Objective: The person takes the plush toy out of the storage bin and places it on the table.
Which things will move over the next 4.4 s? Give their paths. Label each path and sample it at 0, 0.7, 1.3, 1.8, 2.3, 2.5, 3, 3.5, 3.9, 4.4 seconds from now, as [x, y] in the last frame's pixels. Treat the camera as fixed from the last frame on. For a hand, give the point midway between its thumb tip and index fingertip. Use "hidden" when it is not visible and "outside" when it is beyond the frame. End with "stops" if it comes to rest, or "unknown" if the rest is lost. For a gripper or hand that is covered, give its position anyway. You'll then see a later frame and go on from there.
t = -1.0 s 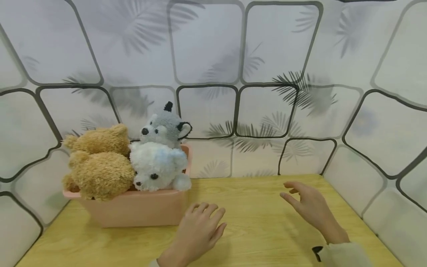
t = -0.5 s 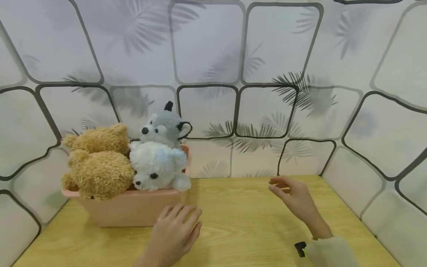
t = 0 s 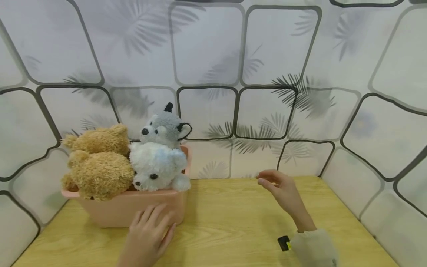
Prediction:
white plush teddy bear: [159, 170] [159, 170] [159, 170] [159, 170] [159, 170] [159, 170] [158, 169] [156, 168] [159, 165] [172, 159]
left hand: [176, 219] [152, 211] stops
right hand: [258, 178] [229, 174] [200, 167] [186, 164] [176, 164] [174, 162] [168, 162] [166, 161] [168, 157] [184, 150]

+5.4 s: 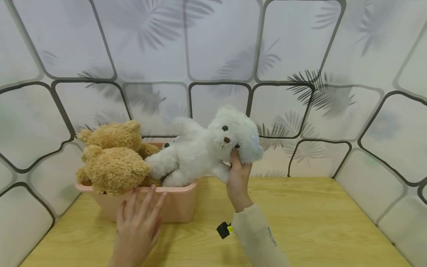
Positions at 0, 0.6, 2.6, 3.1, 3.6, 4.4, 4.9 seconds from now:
white plush teddy bear: [206, 150] [215, 152] [269, 155] [268, 155] [266, 155] [236, 149] [232, 152]
right hand: [233, 143] [249, 146] [296, 156] unknown

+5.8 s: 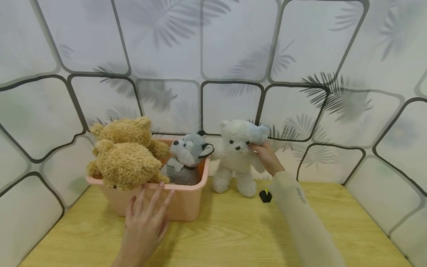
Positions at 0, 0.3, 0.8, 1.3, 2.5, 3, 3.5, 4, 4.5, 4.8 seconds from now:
right hand: [247, 140] [239, 143] [243, 141] [255, 144] [245, 143] [232, 144] [221, 147] [213, 146] [205, 143] [201, 143]

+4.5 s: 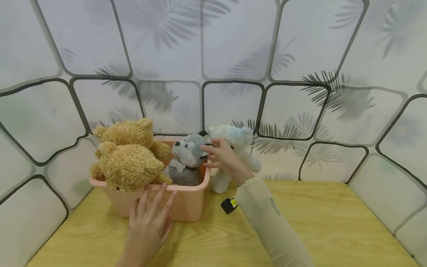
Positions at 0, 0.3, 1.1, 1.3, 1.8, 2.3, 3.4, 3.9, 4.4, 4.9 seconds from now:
gray and white plush husky: [187, 159] [187, 159] [181, 160] [179, 161] [183, 157] [190, 155] [199, 150] [208, 148] [219, 146] [233, 146]
right hand: [207, 143] [202, 144] [187, 148] [183, 152] [192, 143] [203, 142] [227, 144] [240, 143] [252, 143] [265, 145]

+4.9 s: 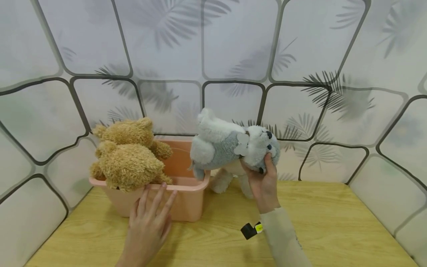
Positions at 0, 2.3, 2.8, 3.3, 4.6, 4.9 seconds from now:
gray and white plush husky: [234, 146] hidden [290, 165] [293, 169] [317, 164] [313, 166]

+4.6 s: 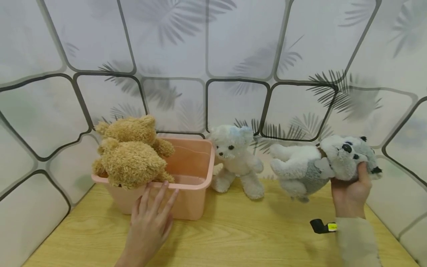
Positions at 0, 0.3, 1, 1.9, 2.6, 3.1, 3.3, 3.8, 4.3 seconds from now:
gray and white plush husky: [322, 165] [317, 167] [306, 173] [293, 174] [284, 174] stops

